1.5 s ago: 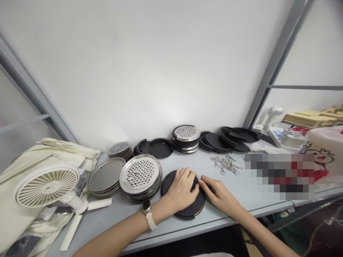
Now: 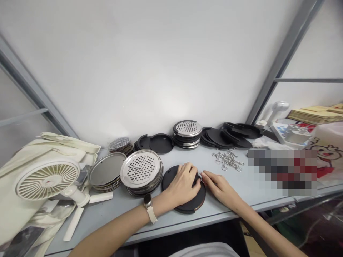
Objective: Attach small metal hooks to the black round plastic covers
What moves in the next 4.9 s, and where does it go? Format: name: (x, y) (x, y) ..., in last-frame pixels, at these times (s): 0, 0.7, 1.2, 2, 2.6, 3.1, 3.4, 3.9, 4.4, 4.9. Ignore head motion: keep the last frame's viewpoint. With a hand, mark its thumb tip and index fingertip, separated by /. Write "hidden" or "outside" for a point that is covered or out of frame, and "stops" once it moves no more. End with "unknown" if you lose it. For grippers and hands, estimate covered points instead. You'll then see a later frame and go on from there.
left hand: (198, 180)/(199, 178) (198, 180)/(199, 179) (198, 180)/(200, 179) (198, 180)/(200, 176) (199, 182)/(203, 178) (199, 182)/(202, 175) (200, 182)/(207, 175) (199, 181)/(206, 176) stops

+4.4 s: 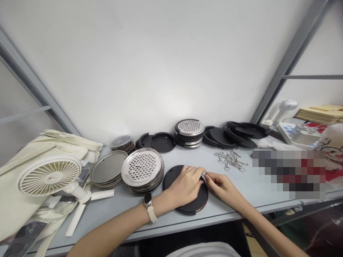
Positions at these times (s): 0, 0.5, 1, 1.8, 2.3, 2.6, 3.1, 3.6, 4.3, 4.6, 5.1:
right hand: (204, 176)/(212, 188) (202, 178)/(209, 189) (202, 179)/(210, 186) (203, 175)/(207, 181) (203, 175)/(207, 183) (203, 175)/(206, 183) (205, 175)/(211, 185) (205, 175)/(207, 184) (205, 176)/(212, 186) (205, 177)/(211, 186) (204, 180)/(211, 188)

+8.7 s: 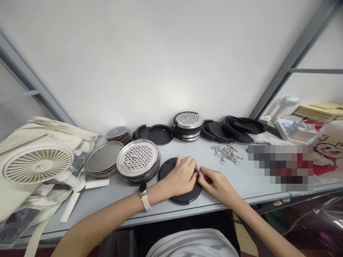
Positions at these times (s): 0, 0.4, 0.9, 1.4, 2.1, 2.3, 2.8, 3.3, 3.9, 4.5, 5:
right hand: (199, 175)/(208, 183) (197, 174)/(206, 182) (197, 173)/(206, 182) (197, 172)/(207, 182) (198, 170)/(208, 181) (199, 169)/(208, 180) (199, 169)/(207, 180) (199, 171)/(203, 180) (202, 168)/(210, 178) (204, 164)/(207, 172) (199, 170)/(200, 170)

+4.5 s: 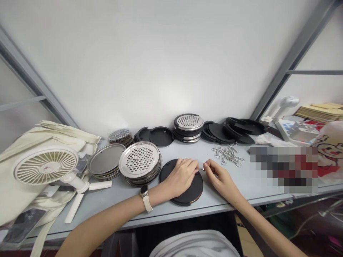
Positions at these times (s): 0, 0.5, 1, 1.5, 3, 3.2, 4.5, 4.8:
left hand: (197, 170)/(199, 173) (196, 169)/(201, 170) (191, 165)/(195, 166) (192, 169)/(199, 167) (196, 174)/(199, 169) stops
right hand: (204, 165)/(207, 173) (200, 171)/(200, 170) (202, 168)/(205, 176) (201, 171)/(209, 180) (200, 176)/(207, 183) (200, 175)/(207, 183) stops

